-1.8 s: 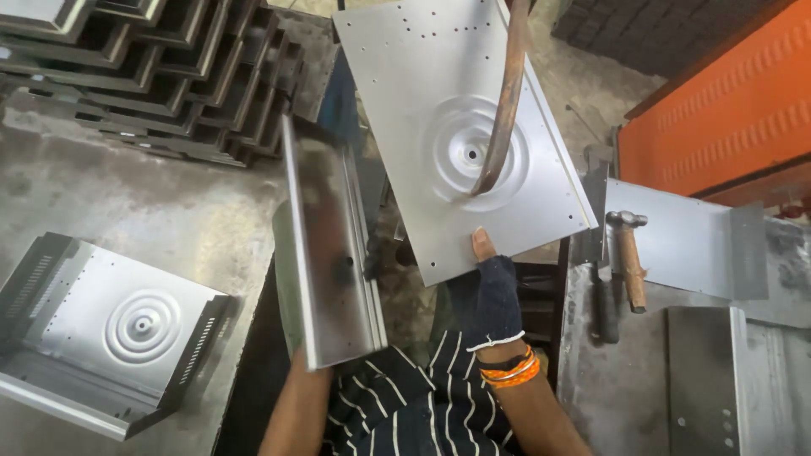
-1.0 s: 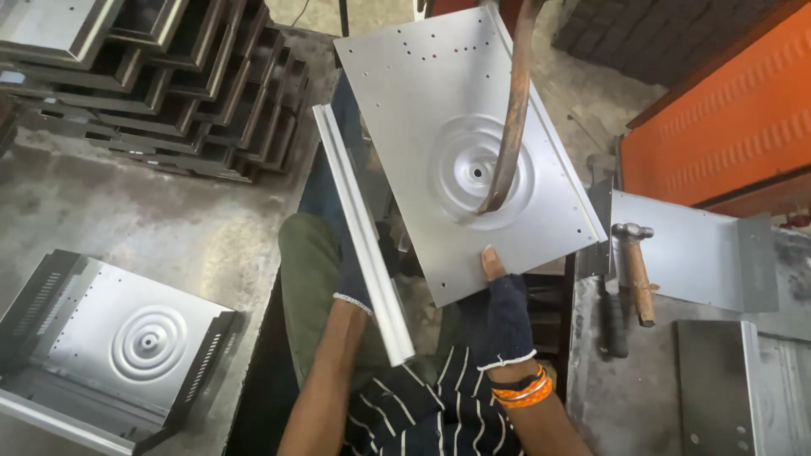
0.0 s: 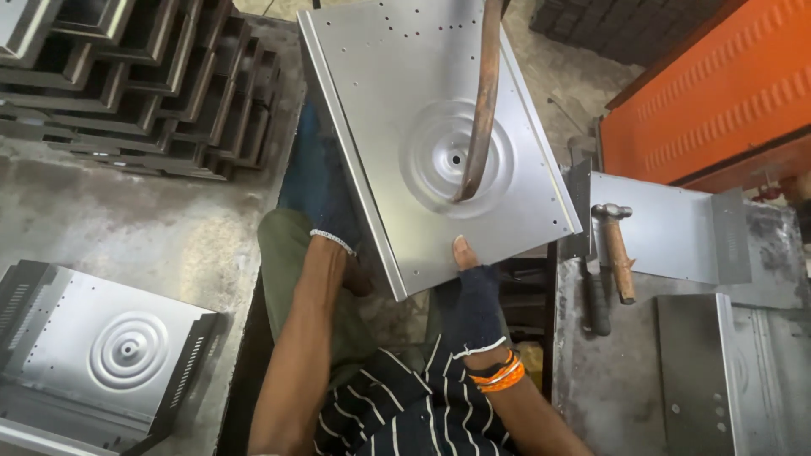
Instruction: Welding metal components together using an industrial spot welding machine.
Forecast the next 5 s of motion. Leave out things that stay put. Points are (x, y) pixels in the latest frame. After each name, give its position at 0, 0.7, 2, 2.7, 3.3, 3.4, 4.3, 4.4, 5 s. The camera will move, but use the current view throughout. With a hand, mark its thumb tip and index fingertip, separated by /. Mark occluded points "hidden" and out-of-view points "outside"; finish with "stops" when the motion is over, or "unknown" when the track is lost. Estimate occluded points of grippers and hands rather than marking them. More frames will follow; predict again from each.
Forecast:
steel chassis with embossed rings: (441, 142) (445, 143) (525, 103) (430, 145) (480, 155) (500, 155) (546, 139) (545, 139) (552, 142)
flanged steel side panel: (351, 158) (351, 150) (432, 107) (360, 208) (439, 247) (462, 249) (518, 227) (517, 228) (527, 233)
left hand: (328, 143)/(365, 137) (394, 200)/(385, 162) (451, 132)/(428, 77) (437, 248)/(434, 236) (299, 160)/(301, 142) (322, 159)/(328, 138) (413, 152)/(402, 112) (413, 152)/(401, 112) (418, 145)/(406, 117)
right hand: (461, 243)/(457, 227) (548, 260)/(521, 241) (628, 139)/(593, 121) (598, 178)/(559, 169) (587, 222)/(581, 197) (607, 220)/(598, 197) (658, 190)/(649, 183) (657, 188)/(647, 183) (664, 187)/(653, 179)

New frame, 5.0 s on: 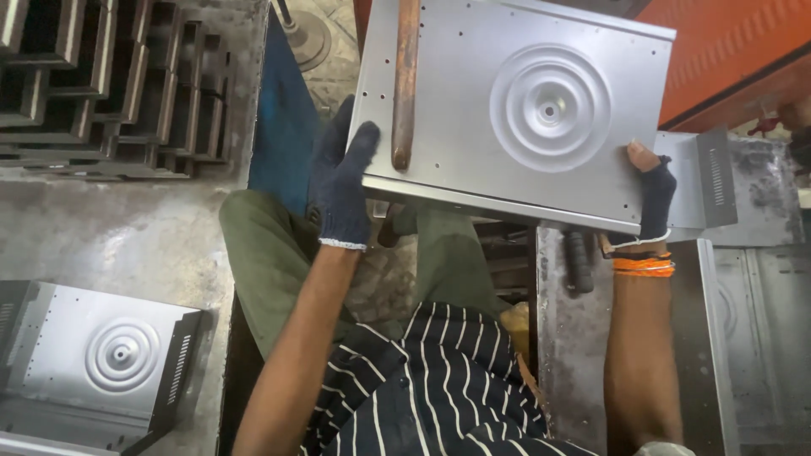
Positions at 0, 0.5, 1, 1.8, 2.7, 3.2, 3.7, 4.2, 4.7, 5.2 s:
steel chassis with embossed rings: (513, 111) (522, 105) (533, 98) (551, 104) (464, 89) (410, 93) (383, 89) (352, 90) (456, 113) (461, 114)
flanged steel side panel: (497, 210) (508, 206) (522, 197) (541, 208) (462, 189) (404, 195) (371, 187) (338, 191) (442, 213) (483, 153)
left hand: (368, 129)/(355, 101) (373, 135)/(361, 105) (384, 146)/(367, 108) (448, 211)/(404, 137) (379, 206)/(325, 130) (321, 207)/(263, 140) (266, 182)/(219, 121) (227, 173)/(196, 121) (313, 171)/(330, 149) (349, 125)/(341, 126)
right hand: (636, 147)/(625, 139) (652, 140)/(641, 132) (664, 133)/(648, 114) (670, 122)/(659, 100) (604, 111)/(582, 112) (553, 112)/(532, 110) (511, 110)/(488, 104) (477, 116)/(465, 104) (576, 159)/(556, 147) (494, 164)/(458, 156)

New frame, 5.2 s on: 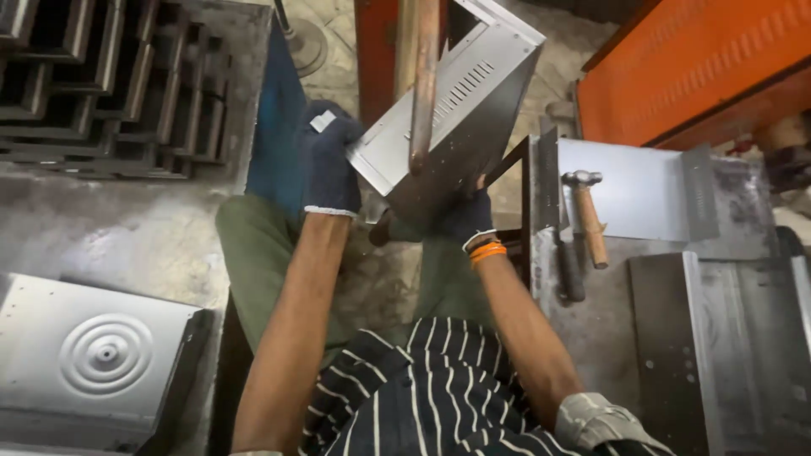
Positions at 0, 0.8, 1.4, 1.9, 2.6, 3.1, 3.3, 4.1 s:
steel chassis with embossed rings: (454, 120) (456, 169) (459, 179) (462, 179) (469, 182) (465, 156) (461, 149) (461, 181)
flanged steel side panel: (475, 158) (369, 179) (371, 179) (374, 184) (379, 188) (375, 157) (370, 152) (365, 188)
left hand: (346, 128)/(338, 128) (379, 132)/(372, 117) (366, 105)/(377, 117) (367, 109)/(374, 114) (370, 112)/(377, 122) (365, 77)/(378, 92) (359, 70)/(375, 81) (356, 110)/(367, 113)
right hand: (486, 170)/(450, 162) (545, 138)/(568, 108) (435, 127)/(471, 153) (431, 127)/(465, 152) (434, 130)/(471, 155) (431, 104)/(467, 125) (427, 98)/(464, 120) (423, 139)/(461, 163)

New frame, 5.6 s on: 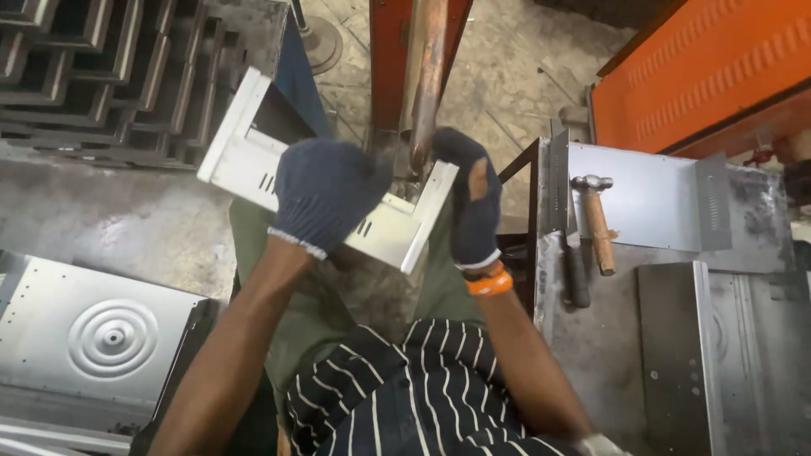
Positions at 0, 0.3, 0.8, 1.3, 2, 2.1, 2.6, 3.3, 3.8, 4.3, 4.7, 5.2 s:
steel chassis with embossed rings: (327, 190) (329, 142) (334, 128) (339, 130) (339, 120) (342, 119) (347, 97) (349, 95) (341, 106) (361, 206) (383, 237) (398, 306)
left hand: (394, 162)/(359, 190) (396, 120)/(373, 139) (399, 109)/(373, 131) (401, 110)/(375, 130) (402, 106)/(379, 121) (403, 97)/(379, 115) (416, 86)/(391, 98) (411, 99)/(390, 108) (409, 111)/(388, 122) (417, 182)/(396, 194) (425, 194)/(404, 212) (466, 219)/(439, 256)
right hand: (480, 161)/(457, 138) (449, 109)/(425, 122) (454, 105)/(432, 110) (455, 101)/(440, 126) (460, 98)/(439, 111) (459, 90)/(440, 104) (468, 76)/(462, 106) (462, 99)/(460, 126) (467, 110)/(458, 132) (484, 152)/(457, 188) (501, 162)/(472, 201) (530, 177)/(501, 213)

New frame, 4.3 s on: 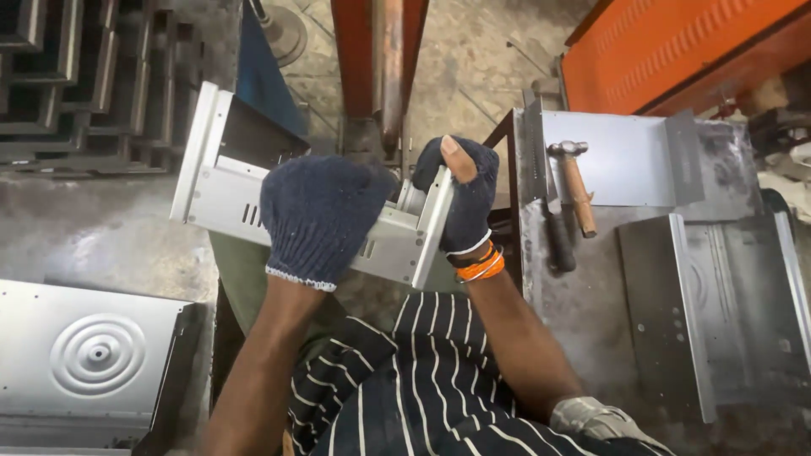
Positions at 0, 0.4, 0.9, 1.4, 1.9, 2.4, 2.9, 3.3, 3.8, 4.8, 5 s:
steel chassis with embossed rings: (314, 209) (330, 233) (356, 291) (395, 320) (519, 359) outside (810, 306) outside (735, 293) stops
steel chassis with embossed rings: (82, 365) (82, 365) (82, 365) (82, 365) (82, 365) (82, 365) (82, 365) (82, 365) (43, 359) (165, 373) (227, 353)
left hand: (388, 175)/(368, 189) (397, 187)/(378, 207) (439, 209)/(417, 248) (509, 229)/(475, 268) (599, 254)/(547, 306) (781, 399)/(779, 379) (661, 321)/(657, 317) (551, 261)/(555, 258) (203, 295)/(198, 295) (97, 410)/(85, 437) (110, 445)/(102, 455)
right hand: (452, 138)/(429, 177) (469, 148)/(444, 189) (500, 159)/(475, 199) (569, 179)/(528, 197) (714, 191)/(619, 223) outside outside/(803, 338) (727, 264)/(722, 282) (300, 367)/(309, 350) (189, 379)/(112, 344) (241, 367)/(215, 367)

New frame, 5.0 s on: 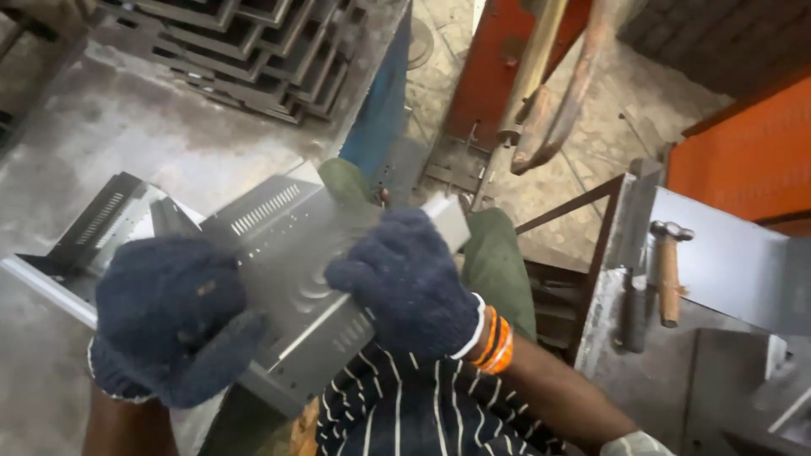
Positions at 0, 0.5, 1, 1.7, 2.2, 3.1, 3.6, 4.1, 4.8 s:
steel chassis with embossed rings: (304, 285) (629, 141) outside (611, 102) (555, 152) (651, 67) (677, 68) (704, 81) (708, 55)
flanged steel side panel: hidden hidden hidden outside outside outside (346, 158) (352, 121) (393, 187)
left hand: (254, 300)/(239, 308) (312, 215)/(303, 193) (594, 265)/(589, 250) (441, 180)/(443, 174) outside (353, 24)/outside (335, 154)/(306, 107) (334, 132)/(341, 142) (346, 195)/(367, 192)
right hand: (345, 290)/(333, 279) (491, 252)/(566, 188) (616, 282)/(593, 261) (488, 253)/(484, 239) (488, 354)/(485, 338) (513, 240)/(501, 226) (519, 239)/(508, 223) (528, 240)/(514, 231) (526, 228)/(513, 222)

